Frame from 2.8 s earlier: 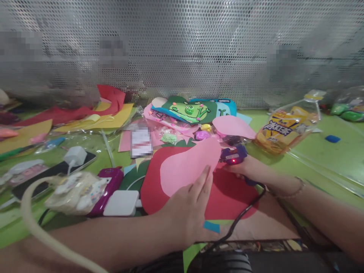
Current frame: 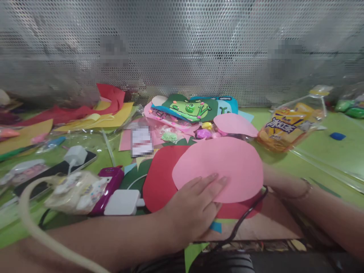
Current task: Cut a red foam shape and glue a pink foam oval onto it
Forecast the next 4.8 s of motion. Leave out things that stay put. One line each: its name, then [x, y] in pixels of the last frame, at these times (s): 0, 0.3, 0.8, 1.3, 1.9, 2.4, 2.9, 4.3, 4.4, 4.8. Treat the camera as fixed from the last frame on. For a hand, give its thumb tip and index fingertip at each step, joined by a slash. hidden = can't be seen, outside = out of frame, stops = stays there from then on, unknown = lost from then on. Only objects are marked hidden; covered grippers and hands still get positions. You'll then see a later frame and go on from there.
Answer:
pink foam oval: [217, 170] [202, 174] [197, 176] [200, 175] [198, 175] [185, 170] [188, 166] [191, 166] stops
dark blue hot glue gun: hidden hidden [255, 140] [259, 137] [252, 140] [257, 142] [235, 158] stops
left hand: [218, 210]/[215, 203] [215, 218]/[209, 203] [221, 232]/[216, 201] [222, 234]/[218, 203] [219, 231]/[220, 199] [215, 219]/[212, 181] [211, 212]/[215, 172] [214, 210]/[217, 180] stops

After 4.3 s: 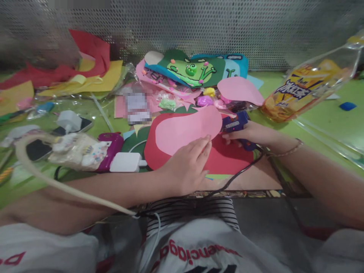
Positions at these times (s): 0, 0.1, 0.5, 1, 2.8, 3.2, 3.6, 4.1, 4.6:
left hand: [207, 170]/[213, 145] [207, 170]/[213, 145] [207, 170]/[213, 145] [208, 179]/[213, 169] [202, 170]/[211, 144] [201, 168]/[207, 136] [200, 169]/[208, 139] [200, 170]/[209, 141] [200, 171]/[210, 141]
right hand: [222, 138]/[227, 141] [222, 139]/[228, 142] [222, 138]/[227, 143] [222, 141]/[227, 141] [224, 135]/[217, 127] [220, 135]/[215, 129] [220, 135]/[222, 135] [219, 137]/[217, 134] [219, 137]/[216, 132]

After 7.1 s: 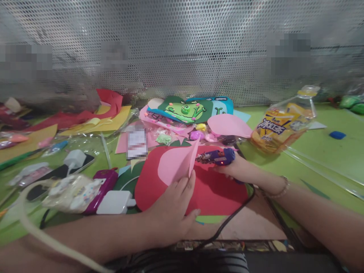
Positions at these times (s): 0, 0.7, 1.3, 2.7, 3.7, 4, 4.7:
pink foam oval: [179, 164] [179, 164] [178, 164] [177, 165] [180, 165] [187, 168] [191, 171]
dark blue hot glue gun: [220, 157] [218, 159] [223, 156] [225, 153] [226, 151] [229, 148] [226, 146]
left hand: [196, 209]/[197, 176] [197, 211]/[197, 183] [196, 212]/[196, 183] [196, 214]/[194, 184] [197, 215]/[200, 190] [202, 218]/[205, 191] [201, 223]/[206, 196]
right hand: [215, 170]/[210, 161] [213, 171]/[209, 164] [215, 168]/[210, 160] [222, 168]/[213, 157] [221, 167]/[221, 163] [223, 160]/[226, 162] [216, 159]/[217, 147]

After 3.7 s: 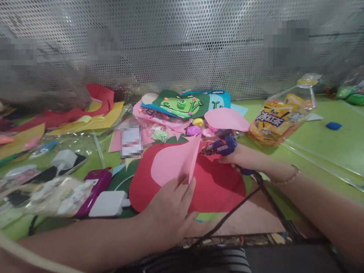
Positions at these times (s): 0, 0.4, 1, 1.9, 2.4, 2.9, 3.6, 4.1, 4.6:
pink foam oval: [176, 162] [183, 165] [188, 168] [189, 171] stops
dark blue hot glue gun: [224, 146] [227, 143] [223, 141] [222, 143] [221, 143] [233, 133] [221, 145] [217, 144] hidden
left hand: [195, 212]/[197, 187] [200, 215]/[202, 188] [199, 221]/[204, 193] [202, 226]/[205, 194] [204, 231]/[209, 199] [203, 231]/[205, 191] stops
right hand: [218, 162]/[218, 159] [220, 155]/[224, 157] [213, 155]/[214, 142] [213, 156]/[217, 146] [215, 157]/[217, 148] [222, 147]/[220, 144] [213, 157]/[204, 152] [209, 155]/[201, 151] unknown

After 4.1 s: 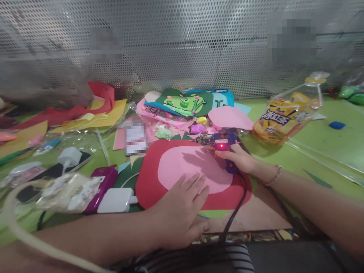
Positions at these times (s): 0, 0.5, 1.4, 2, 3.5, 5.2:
pink foam oval: [195, 170] [195, 170] [195, 170] [183, 166] stops
dark blue hot glue gun: [223, 142] hidden hidden [252, 123] [231, 148] [241, 148]
left hand: [210, 226]/[210, 190] [211, 227]/[210, 190] [207, 218]/[215, 196] [202, 212]/[201, 179] [200, 204]/[197, 170] [200, 206]/[198, 172]

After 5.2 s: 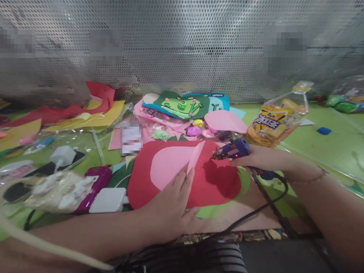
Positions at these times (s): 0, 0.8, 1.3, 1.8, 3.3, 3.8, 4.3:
pink foam oval: [175, 166] [186, 169] stops
dark blue hot glue gun: [234, 150] [229, 140] [214, 150] [217, 149] [220, 145] stops
left hand: [194, 207]/[192, 173] [204, 215]/[209, 192] [204, 215]/[207, 190] [203, 216]/[206, 192] [200, 216]/[203, 195] [200, 216]/[201, 196] [200, 215]/[195, 190]
right hand: [232, 164]/[225, 157] [217, 151]/[215, 150] [209, 159]/[202, 150] [211, 158]/[205, 153] [214, 154]/[207, 152] stops

